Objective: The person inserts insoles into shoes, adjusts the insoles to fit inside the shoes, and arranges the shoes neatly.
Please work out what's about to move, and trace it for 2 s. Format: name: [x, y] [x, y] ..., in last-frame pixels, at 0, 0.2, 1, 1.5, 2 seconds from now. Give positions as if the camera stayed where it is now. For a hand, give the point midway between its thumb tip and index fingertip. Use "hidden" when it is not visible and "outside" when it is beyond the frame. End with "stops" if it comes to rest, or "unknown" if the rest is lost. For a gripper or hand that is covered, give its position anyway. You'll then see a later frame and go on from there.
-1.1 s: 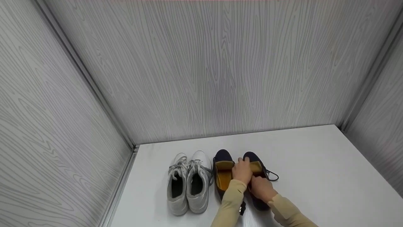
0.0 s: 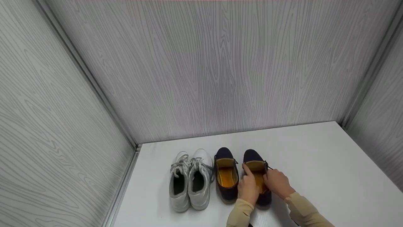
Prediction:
navy loafer with yellow insole: [258, 177] [256, 175] [251, 166] [251, 168] [251, 170]
left hand: [246, 170] [245, 168] [240, 160] stops
right hand: [264, 174] [263, 172] [257, 165] stops

